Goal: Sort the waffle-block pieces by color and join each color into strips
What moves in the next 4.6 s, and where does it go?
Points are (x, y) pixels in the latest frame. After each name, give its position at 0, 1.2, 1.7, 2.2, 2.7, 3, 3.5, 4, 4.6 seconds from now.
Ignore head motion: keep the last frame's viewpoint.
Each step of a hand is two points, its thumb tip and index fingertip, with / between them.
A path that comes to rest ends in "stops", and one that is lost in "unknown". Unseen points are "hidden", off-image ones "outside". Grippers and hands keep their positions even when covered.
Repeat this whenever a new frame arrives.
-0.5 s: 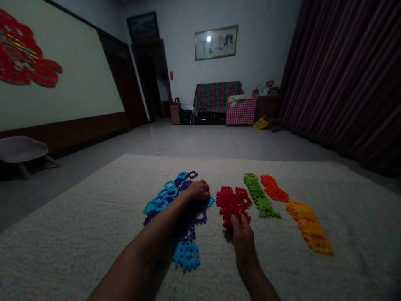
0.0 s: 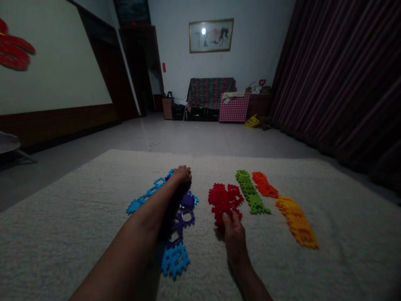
left hand: (191, 175)/(191, 171) (214, 187)/(211, 181) (216, 189)/(217, 186) (212, 187)/(214, 186) (212, 188)/(214, 186) (213, 189)/(215, 185) (212, 188)/(213, 184) (206, 185)/(208, 181) (208, 176)/(210, 173)
right hand: (222, 211)/(220, 213) (236, 197)/(235, 193) (227, 199)/(228, 189) (230, 197)/(233, 188) (223, 193)/(228, 186) (222, 194)/(224, 188) (223, 195)/(224, 187) (222, 195)/(223, 189) (227, 194)/(225, 188)

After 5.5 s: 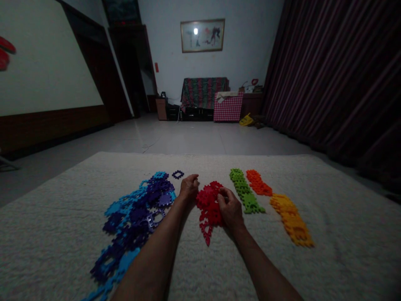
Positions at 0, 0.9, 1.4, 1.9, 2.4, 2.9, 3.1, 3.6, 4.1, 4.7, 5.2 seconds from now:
red waffle piece: hidden hidden hidden hidden hidden (212, 177) (213, 183) (213, 183) (212, 182) (219, 170) (217, 173)
right hand: (219, 195)/(217, 189) (219, 182)/(218, 187) (219, 183)/(216, 179) (217, 177)/(215, 177) (212, 188)/(213, 191) (215, 177)/(214, 177) (216, 185)/(212, 182) (208, 185)/(214, 180) (210, 183)/(215, 179) (214, 172)/(219, 169) (213, 174)/(219, 171)

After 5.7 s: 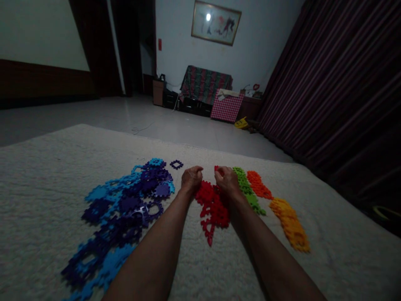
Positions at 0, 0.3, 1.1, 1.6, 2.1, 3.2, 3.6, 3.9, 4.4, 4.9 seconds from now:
red waffle piece: hidden hidden hidden hidden hidden (224, 187) (225, 191) (222, 191) (223, 174) (219, 168)
left hand: (199, 172)/(202, 169) (198, 175)/(203, 170) (199, 182)/(203, 178) (198, 185)/(204, 181) stops
right hand: (217, 171)/(216, 171) (227, 185)/(222, 184) (226, 190)/(221, 189) (222, 193)/(218, 190) (222, 195)/(218, 191) (228, 191)/(227, 189) (222, 192)/(224, 186) (216, 190)/(222, 185) (218, 174)/(222, 168) (215, 168)/(222, 163)

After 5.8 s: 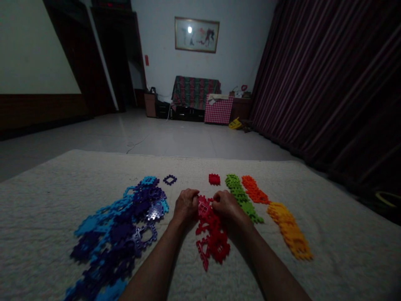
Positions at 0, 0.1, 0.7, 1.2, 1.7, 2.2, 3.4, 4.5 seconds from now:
red square frame piece: (211, 203) (211, 204) (213, 195) (213, 195) (214, 178) stops
left hand: (194, 197)/(199, 193) (193, 197)/(198, 192) (193, 196)/(198, 192) (193, 197)/(198, 192) (194, 197)/(198, 192) (191, 195)/(198, 190) (187, 193)/(192, 188) (187, 193)/(193, 188)
right hand: (215, 203)/(214, 202) (214, 204)/(213, 203) (215, 192)/(217, 185) (210, 197)/(216, 193) (212, 180)/(216, 178) (213, 187)/(212, 185) (212, 193)/(209, 196) (208, 189)/(214, 184)

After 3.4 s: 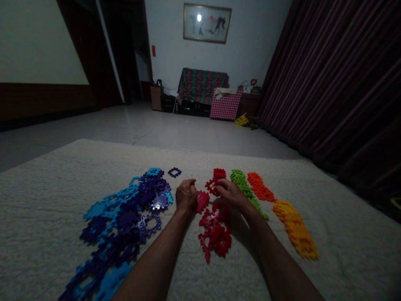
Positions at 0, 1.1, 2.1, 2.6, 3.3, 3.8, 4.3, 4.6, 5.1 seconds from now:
red waffle piece: (212, 186) (218, 183) (219, 172) (219, 172) (219, 172) hidden hidden hidden hidden
solid red square piece: (202, 199) (202, 199) (201, 199) (203, 201) (212, 190) (217, 179) (220, 170) stops
left hand: (191, 186)/(196, 181) (192, 186)/(197, 182) (191, 187)/(197, 180) (193, 187)/(198, 181) (193, 187)/(198, 181) (194, 187)/(198, 181) (193, 186)/(198, 181) (188, 183)/(190, 175) (187, 182)/(189, 174)
right hand: (217, 188)/(214, 190) (212, 184)/(218, 179) (206, 195)/(206, 195) (208, 205)/(203, 197) (208, 192)/(214, 182) (212, 183)/(217, 178) (217, 171)/(220, 167) (201, 204)/(203, 193) (196, 212)/(198, 206)

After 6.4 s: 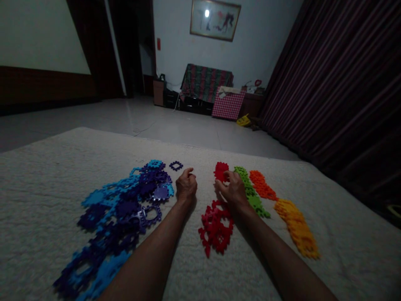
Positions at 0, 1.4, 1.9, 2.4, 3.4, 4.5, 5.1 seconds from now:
red square frame piece: hidden hidden hidden (219, 208) (224, 184) (221, 193) (221, 175)
left hand: (191, 177)/(193, 170) (195, 180)/(200, 176) stops
right hand: (217, 181)/(221, 175) (218, 174)/(225, 168) (224, 181)/(224, 179) (226, 204)/(223, 207) (232, 187)/(230, 188) (217, 193)/(221, 187) (217, 178)/(223, 168)

